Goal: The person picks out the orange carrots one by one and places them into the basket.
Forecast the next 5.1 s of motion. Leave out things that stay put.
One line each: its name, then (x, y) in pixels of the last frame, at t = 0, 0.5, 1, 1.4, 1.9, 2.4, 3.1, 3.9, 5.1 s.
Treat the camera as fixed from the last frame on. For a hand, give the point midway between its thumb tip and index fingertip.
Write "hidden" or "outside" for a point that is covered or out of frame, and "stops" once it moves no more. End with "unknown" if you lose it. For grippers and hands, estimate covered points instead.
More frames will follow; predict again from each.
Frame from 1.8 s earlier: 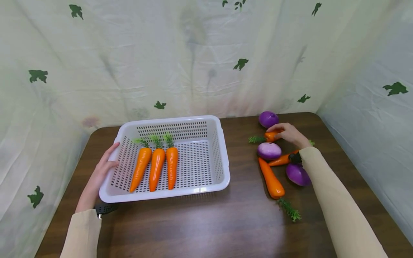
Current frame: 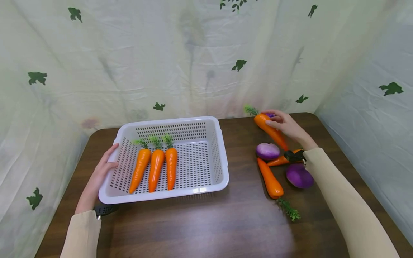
orange carrot with green top: (271, 130) (260, 130) (247, 131) (237, 134) (221, 138) (207, 146) (194, 149) (183, 161) (182, 165)
right hand: (258, 117) (252, 115) (239, 116) (228, 119) (213, 125) (199, 131) (184, 134) (173, 147) (184, 143)

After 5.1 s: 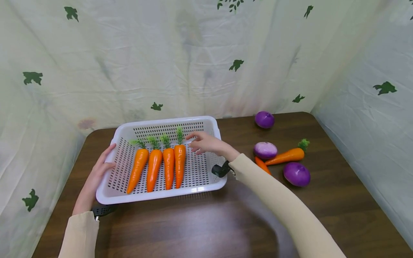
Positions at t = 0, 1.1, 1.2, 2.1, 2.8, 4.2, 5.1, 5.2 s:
orange carrot with green top: (265, 168) (265, 168) (265, 168) (267, 178) (262, 179) (251, 162) (260, 151) (258, 151)
right hand: (182, 142) (231, 144) (235, 147) (257, 168) (252, 171) (237, 160) (248, 138) (248, 137)

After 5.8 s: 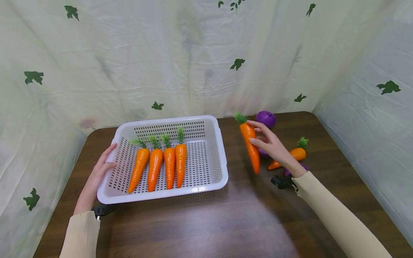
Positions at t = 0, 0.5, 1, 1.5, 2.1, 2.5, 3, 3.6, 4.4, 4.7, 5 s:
orange carrot with green top: (251, 146) (232, 144) (212, 147) (195, 150) (189, 157) (190, 162) (192, 164) stops
right hand: (243, 131) (226, 128) (202, 132) (187, 133) (180, 142) (179, 148) (181, 149) (195, 140) (234, 134) (253, 135) (265, 135)

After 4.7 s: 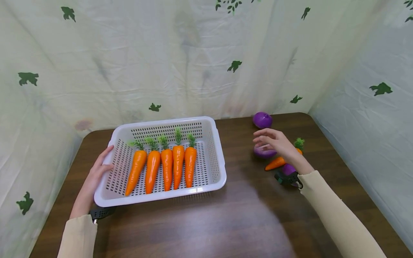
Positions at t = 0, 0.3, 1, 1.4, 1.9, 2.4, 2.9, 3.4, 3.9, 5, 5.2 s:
orange carrot with green top: (282, 161) (282, 161) (282, 161) (284, 159) (283, 158) (286, 154) (290, 151) (285, 147) (273, 146) (229, 147) (219, 150)
right hand: (250, 136) (262, 136) (291, 144) (291, 150) (287, 149) (287, 142) (287, 136) (281, 131) (268, 129) (220, 129) (210, 131)

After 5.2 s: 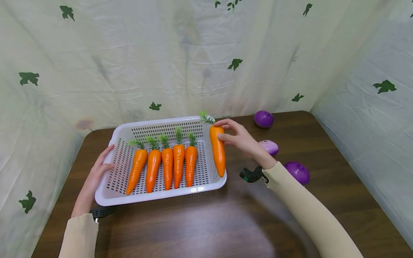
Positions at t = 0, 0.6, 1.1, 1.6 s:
orange carrot with green top: (218, 150) (206, 157) (203, 159) (204, 162)
right hand: (210, 130) (196, 140) (193, 145) (195, 147)

